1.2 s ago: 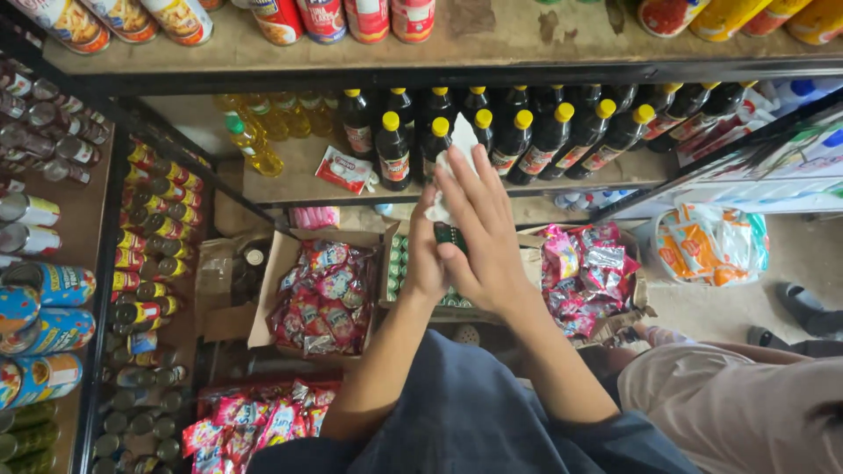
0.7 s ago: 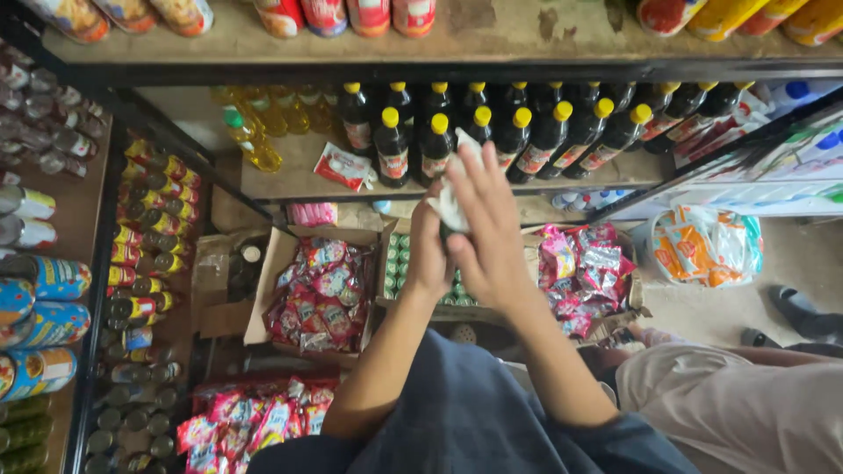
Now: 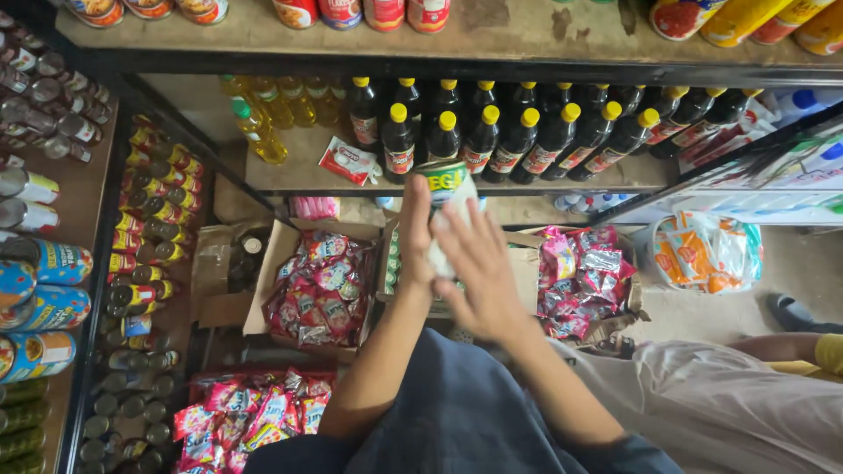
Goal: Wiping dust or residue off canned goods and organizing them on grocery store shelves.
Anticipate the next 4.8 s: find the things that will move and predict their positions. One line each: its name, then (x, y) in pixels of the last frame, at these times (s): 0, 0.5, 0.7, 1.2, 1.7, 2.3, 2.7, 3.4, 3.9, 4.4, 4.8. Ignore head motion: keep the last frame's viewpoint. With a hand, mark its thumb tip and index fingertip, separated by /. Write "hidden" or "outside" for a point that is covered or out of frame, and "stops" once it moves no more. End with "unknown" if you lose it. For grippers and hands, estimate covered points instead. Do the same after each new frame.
green sardine can: (447, 195) (442, 197) (439, 198) (435, 188) (427, 185) (425, 189) (424, 189) (438, 162) (436, 157) (440, 166) (435, 167)
white wiping cloth: (450, 230) (434, 228) (434, 228) (428, 234) (420, 241) (420, 228) (422, 245) (425, 193) (427, 219) (435, 209) (430, 217)
left hand: (420, 190)/(424, 168) (418, 192)/(433, 181) (421, 184)/(448, 171) (412, 175)/(431, 154) (389, 173)/(391, 166) (395, 179)/(419, 156) (405, 172)/(404, 147) (418, 145)/(454, 140) (414, 142)/(429, 136) (426, 152)/(433, 150) (439, 145)/(421, 137)
right hand: (435, 291)/(433, 225) (444, 261)/(431, 204) (435, 272)/(432, 197) (431, 286)/(428, 206) (414, 296)/(411, 225) (421, 261)/(417, 194) (421, 285)/(415, 221) (425, 224)/(430, 159) (424, 254)/(425, 190) (438, 236)/(439, 177) (433, 253)/(436, 185)

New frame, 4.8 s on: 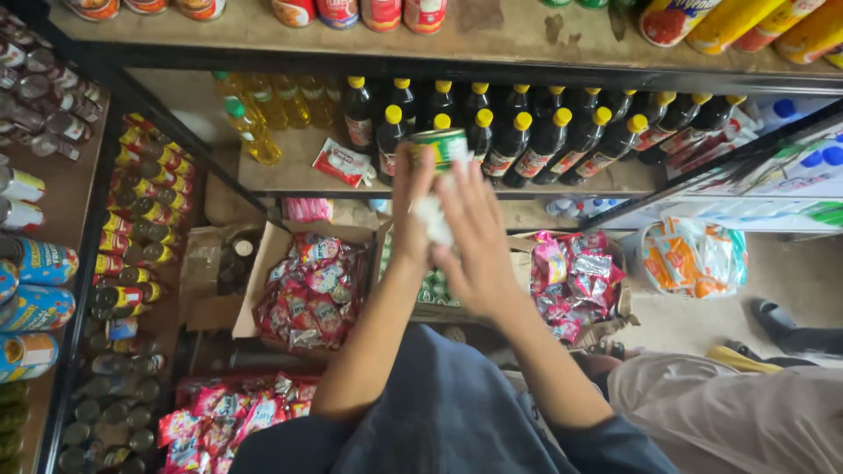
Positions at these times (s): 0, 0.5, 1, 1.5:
green sardine can: (439, 165) (450, 195) (448, 206) (448, 205)
white wiping cloth: (433, 215) (436, 196) (443, 175) (450, 174)
left hand: (444, 142)/(425, 134) (425, 157)/(443, 153) (442, 163)/(462, 147) (443, 168)/(465, 153)
right hand: (435, 252)/(440, 183) (442, 236)/(442, 163) (447, 211)/(453, 134) (454, 213)/(464, 136)

